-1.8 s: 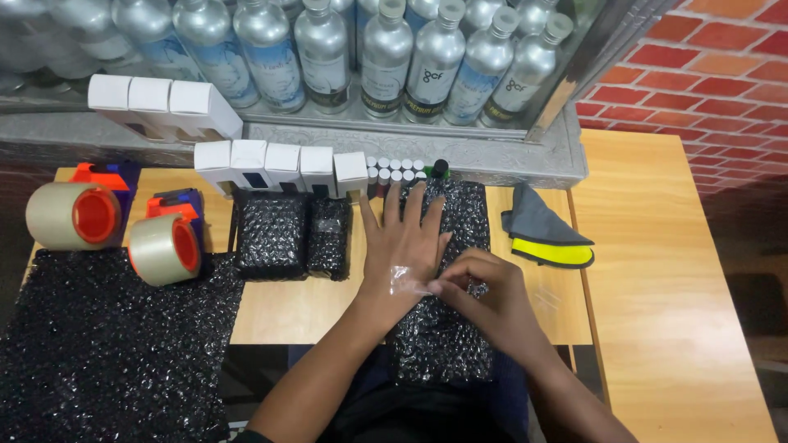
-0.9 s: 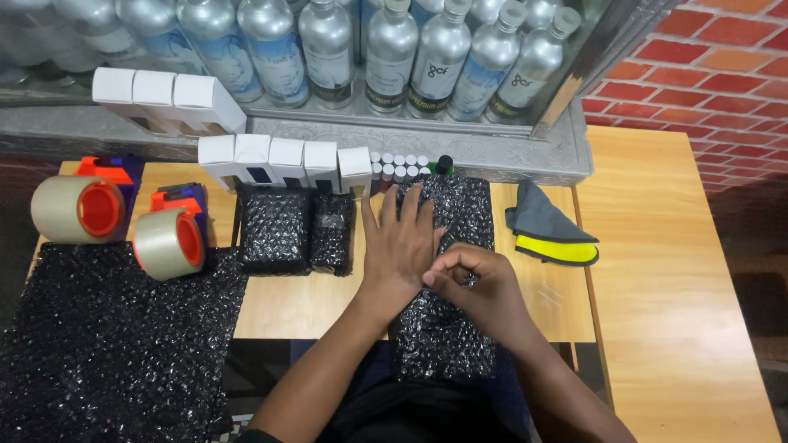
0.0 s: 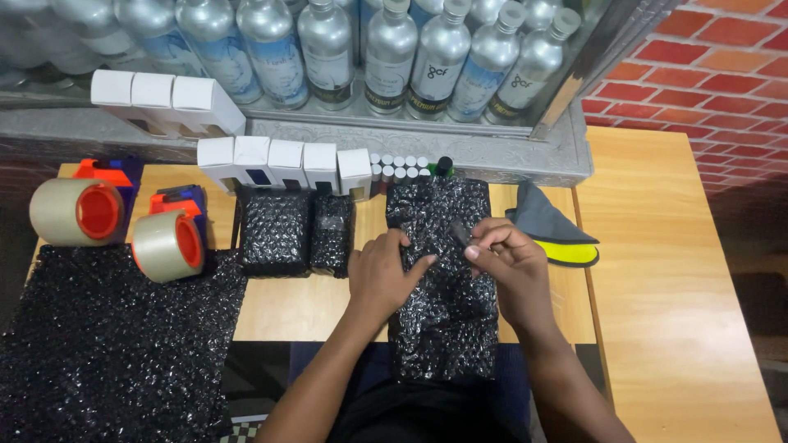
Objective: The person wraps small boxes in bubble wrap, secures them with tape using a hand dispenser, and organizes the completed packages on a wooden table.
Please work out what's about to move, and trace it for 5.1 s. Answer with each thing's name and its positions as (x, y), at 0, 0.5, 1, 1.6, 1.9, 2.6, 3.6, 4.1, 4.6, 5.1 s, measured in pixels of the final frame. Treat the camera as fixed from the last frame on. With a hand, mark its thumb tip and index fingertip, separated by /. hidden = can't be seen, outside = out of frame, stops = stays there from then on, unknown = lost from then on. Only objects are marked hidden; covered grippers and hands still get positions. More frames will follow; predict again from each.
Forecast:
clear tape piece: (461, 234) (444, 236) (435, 238) (397, 248) (394, 249) (392, 257) (397, 254) hidden hidden hidden
left hand: (435, 261)/(405, 244) (408, 253)/(389, 246) (395, 254)/(385, 251) (398, 268)/(379, 258) (398, 269)/(366, 253) (400, 271)/(381, 259) (403, 269)/(394, 261) (418, 283)/(398, 255) (414, 236)/(382, 223) (425, 213)/(389, 206)
right hand: (468, 251)/(481, 253) (450, 245)/(462, 236) (445, 244)/(454, 235) (407, 249)/(410, 243) (406, 249)/(406, 240) (398, 258)/(399, 230) (418, 254)/(408, 242) (425, 268)/(408, 262) (490, 222)/(505, 212) (460, 234)/(477, 225)

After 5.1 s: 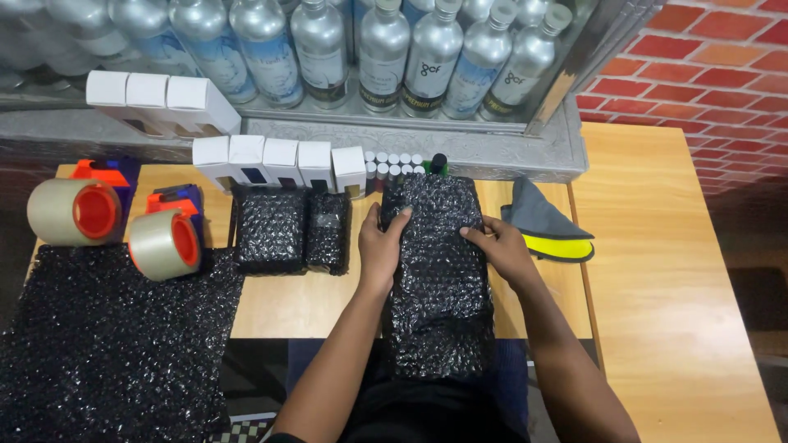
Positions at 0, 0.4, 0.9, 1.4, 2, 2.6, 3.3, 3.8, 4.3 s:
left hand: (420, 209)/(385, 203) (406, 218)/(402, 209) (421, 217)/(412, 204) (417, 222)/(416, 210) (417, 220)/(416, 193) (407, 228)/(423, 224) (406, 233)/(423, 226) (412, 236)/(387, 175) (427, 224)/(419, 212)
right hand: (456, 230)/(473, 222) (461, 219)/(475, 214) (456, 201)/(459, 206) (462, 208)/(471, 204) (465, 210)/(476, 189) (478, 213)/(475, 206) (446, 244)/(465, 220) (460, 258)/(483, 223) (466, 232)/(482, 191)

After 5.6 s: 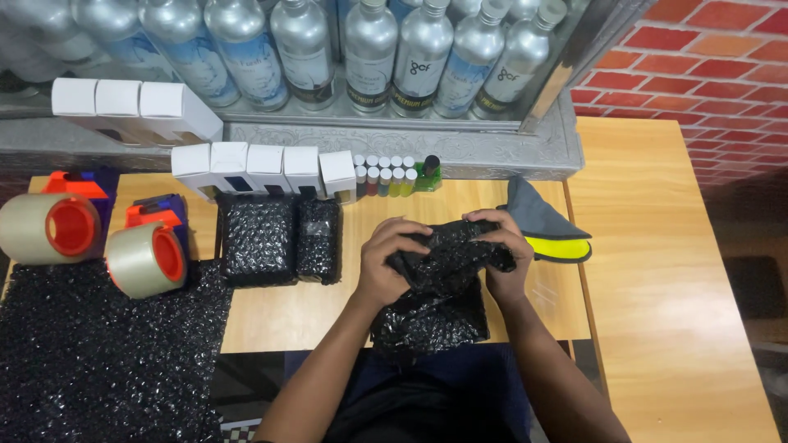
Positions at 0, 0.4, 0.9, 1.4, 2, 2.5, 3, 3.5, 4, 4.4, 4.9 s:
left hand: (442, 262)/(428, 255) (419, 236)/(419, 251) (404, 232)/(392, 229) (474, 273)/(468, 225) (458, 271)/(453, 227) (460, 283)/(455, 228) (457, 284)/(454, 233) stops
right hand: (475, 252)/(472, 246) (476, 225)/(480, 242) (471, 226)/(490, 191) (478, 229)/(488, 198) (449, 272)/(457, 231) (555, 240)/(545, 229) (546, 291)/(554, 277) (533, 305)/(543, 285) (533, 303)/(540, 282) (540, 298)/(544, 282) (539, 291)/(540, 281)

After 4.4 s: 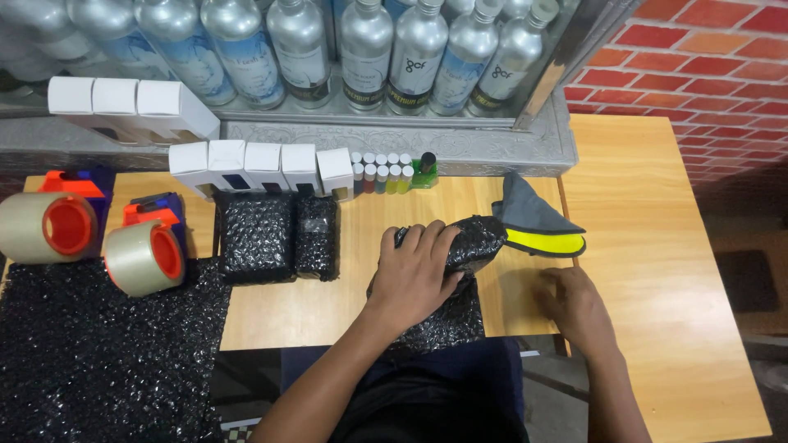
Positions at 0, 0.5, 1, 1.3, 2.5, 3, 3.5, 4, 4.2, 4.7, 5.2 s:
clear tape piece: hidden hidden (541, 286) (544, 288) (486, 223) (450, 229) (442, 231) (440, 231) hidden hidden hidden
right hand: (539, 293)/(543, 276) (538, 286)/(539, 276) (537, 288)/(540, 281) (560, 276)/(554, 273) (489, 224)/(496, 225) (448, 222)/(452, 225) (439, 226)/(437, 227) (436, 224)/(428, 223) (445, 208)/(433, 205) (546, 251)/(542, 241) (544, 303)/(548, 287)

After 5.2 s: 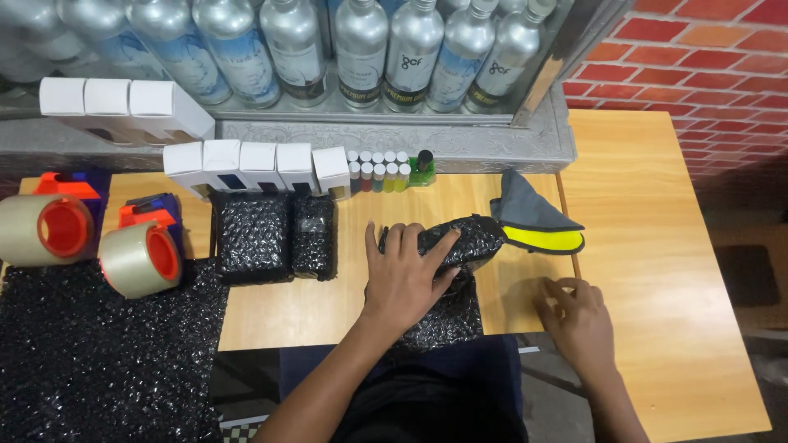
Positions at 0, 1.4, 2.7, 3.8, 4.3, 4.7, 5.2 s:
right hand: (542, 301)/(546, 285) (545, 293)/(550, 276) (543, 289)/(552, 273) (553, 307)/(549, 289) (556, 289)/(558, 294) (558, 288)/(553, 286) (566, 287)/(566, 303)

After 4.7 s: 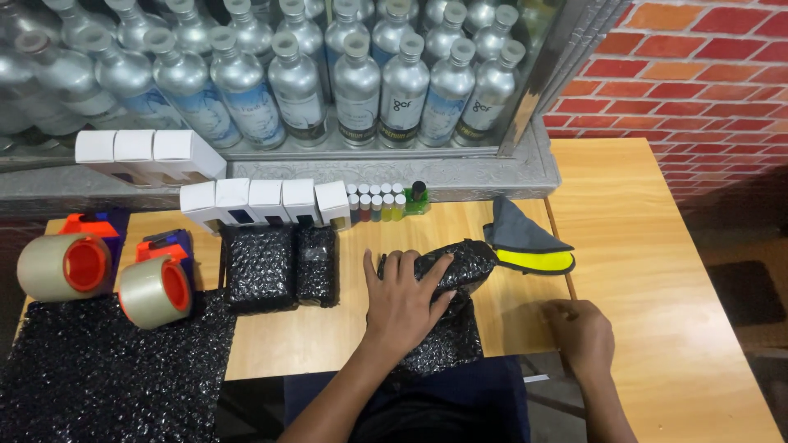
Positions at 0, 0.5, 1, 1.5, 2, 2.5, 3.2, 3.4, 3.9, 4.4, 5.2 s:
large black bubble wrap package: (437, 299) (438, 298) (437, 299) (437, 297) (437, 298) (434, 299) (434, 303) (434, 303) (434, 304) (436, 301) (451, 278)
clear tape piece: hidden hidden (544, 303) (543, 307) (496, 236) (426, 240) (423, 250) (423, 251) (419, 258) hidden hidden
left hand: (452, 289)/(447, 256) (453, 290)/(447, 257) (451, 290)/(446, 256) (452, 290)/(447, 257) (451, 288)/(448, 253) (452, 286)/(449, 253) (451, 287)/(449, 254) (452, 288)/(449, 257) (452, 291)/(447, 256) (445, 306)/(447, 243) (432, 259)/(395, 218)
right hand: (552, 309)/(548, 308) (560, 308)/(562, 324) (547, 306)/(544, 313) (553, 315)/(548, 296) (509, 248)/(513, 196) (432, 231)/(419, 198) (424, 251)/(416, 220) (424, 249)/(418, 219) (422, 246)/(424, 260) (471, 246)/(444, 218) (540, 260)/(513, 234)

